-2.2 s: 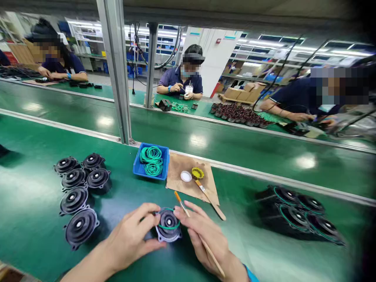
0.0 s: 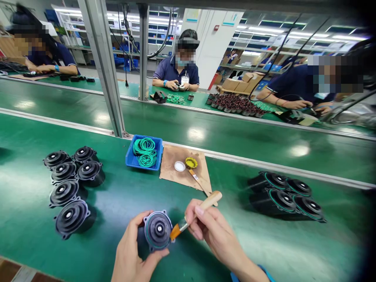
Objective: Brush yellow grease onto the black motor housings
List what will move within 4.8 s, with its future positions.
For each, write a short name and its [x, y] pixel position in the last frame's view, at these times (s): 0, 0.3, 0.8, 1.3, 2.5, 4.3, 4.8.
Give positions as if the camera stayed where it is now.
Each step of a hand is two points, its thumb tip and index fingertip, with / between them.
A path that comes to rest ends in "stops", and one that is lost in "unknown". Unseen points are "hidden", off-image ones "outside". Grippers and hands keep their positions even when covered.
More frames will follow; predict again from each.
wooden-handled brush with orange bristles: [197, 214] [200, 214] [214, 226] [216, 245] [238, 234] [239, 158] [146, 142]
black motor housing: [157, 230] [159, 237] [160, 245] [157, 241] [153, 237] hidden [248, 181]
green rubber O-ring: [157, 230] [160, 237] [162, 248] [163, 249] [154, 236] hidden [254, 177]
left hand: [162, 241]/[148, 216] [162, 247]/[150, 218] [155, 249]/[153, 235] [149, 248]/[155, 239] [164, 256]/[144, 223] unknown
right hand: [195, 204]/[188, 224] [198, 206]/[188, 224] [212, 219]/[197, 241] [205, 245]/[185, 241] [254, 247]/[231, 233] [217, 162]/[226, 161] [140, 148]/[143, 146]

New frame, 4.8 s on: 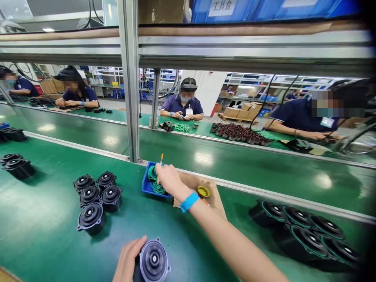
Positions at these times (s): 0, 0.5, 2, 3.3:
wooden-handled brush with orange bristles: [160, 168] [175, 168] [190, 266] [194, 240]
green rubber O-ring: hidden [163, 176] [156, 261] [158, 270]
right hand: [155, 174]/[157, 172] [170, 173]/[170, 175] outside [184, 234]/[183, 259]

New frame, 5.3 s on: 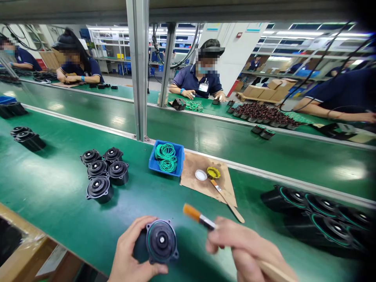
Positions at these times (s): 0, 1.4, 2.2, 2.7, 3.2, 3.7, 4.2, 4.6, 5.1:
wooden-handled brush with orange bristles: [235, 243] [303, 205] [206, 166] [169, 151] [184, 235] [187, 234] [186, 261] [212, 216] [190, 229]
black motor housing: [160, 240] [275, 207] [284, 214] [293, 220] [293, 220] [293, 220] [293, 220] hidden hidden
black motor housing: [100, 189] [100, 189] [99, 190] [156, 234] [156, 237] [158, 237] [157, 235] stops
green rubber O-ring: [161, 240] [276, 205] [287, 210] [299, 217] [299, 217] [299, 217] [299, 217] hidden hidden
right hand: [233, 242]/[209, 231] [270, 206]/[283, 203] unknown

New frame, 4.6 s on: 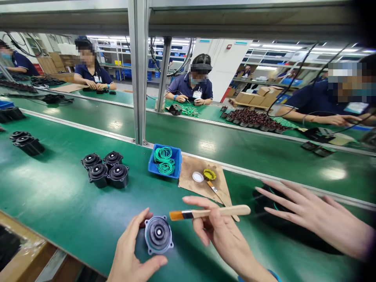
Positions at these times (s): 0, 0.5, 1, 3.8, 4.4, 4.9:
wooden-handled brush with orange bristles: [210, 212] [190, 226] [197, 221] [178, 242] [194, 190] [203, 161]
black motor housing: [157, 234] [156, 235] [157, 239] [160, 254] [244, 233] [316, 215]
black motor housing: [119, 175] [119, 175] [119, 175] [119, 175] [119, 175] [124, 180]
green rubber O-ring: [157, 233] [157, 234] [158, 237] [167, 256] [257, 230] [323, 211]
left hand: [161, 253]/[148, 213] [163, 253]/[151, 220] [164, 257]/[152, 222] [166, 277]/[145, 213] [135, 232]/[137, 210] [122, 184]/[131, 164]
right hand: [208, 204]/[181, 205] [182, 214]/[181, 236] [186, 217]/[189, 243] [160, 274]/[171, 262] unknown

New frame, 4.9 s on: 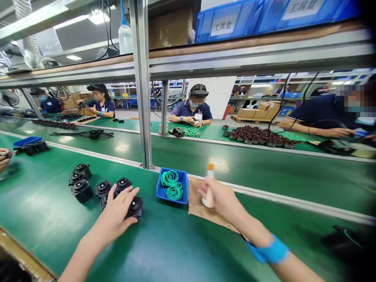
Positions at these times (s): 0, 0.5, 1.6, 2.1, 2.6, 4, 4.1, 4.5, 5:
wooden-handled brush with orange bristles: [210, 186] [186, 179] outside [233, 246] [210, 267] [230, 270] [231, 271] [233, 281] outside
black motor housing: [134, 208] [172, 274] [175, 277] [173, 277] outside outside outside outside outside
green rubber O-ring: hidden hidden outside [173, 277] [172, 280] outside outside outside outside
left hand: [132, 212]/[141, 190] outside/[158, 241] outside/[165, 279] outside/[157, 244] outside/[164, 261] outside/[176, 278] outside/[177, 280] outside outside/[173, 275]
right hand: [199, 187]/[204, 196] [184, 186]/[183, 190] outside [230, 238]/[200, 228] [195, 253]/[205, 279] [204, 264]/outside [203, 264]/outside [205, 274]/outside outside

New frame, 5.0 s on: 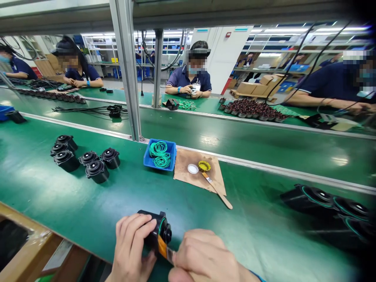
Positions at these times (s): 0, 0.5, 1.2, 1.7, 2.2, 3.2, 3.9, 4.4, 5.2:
wooden-handled brush with orange bristles: [170, 255] [173, 241] [176, 223] [292, 189] [302, 180] [181, 133] [184, 203] [195, 222] [230, 214]
black motor housing: [154, 230] [151, 232] [159, 235] [263, 197] hidden hidden hidden hidden hidden
black motor housing: [98, 172] [98, 172] [98, 172] [98, 172] [98, 172] [100, 181] [162, 233] [162, 230] [161, 227]
green rubber O-ring: hidden hidden hidden hidden hidden [165, 146] [158, 230] [160, 232] [161, 226]
left hand: [150, 239]/[153, 224] [155, 237]/[146, 219] [165, 251]/[152, 213] unknown
right hand: [174, 279]/[177, 276] [173, 261]/[181, 268] [162, 265]/[169, 237] [259, 193]/[270, 195] [262, 181]/[276, 186] [171, 141]/[175, 143] [166, 209]/[174, 212] [170, 247]/[177, 246] [235, 205]/[203, 194]

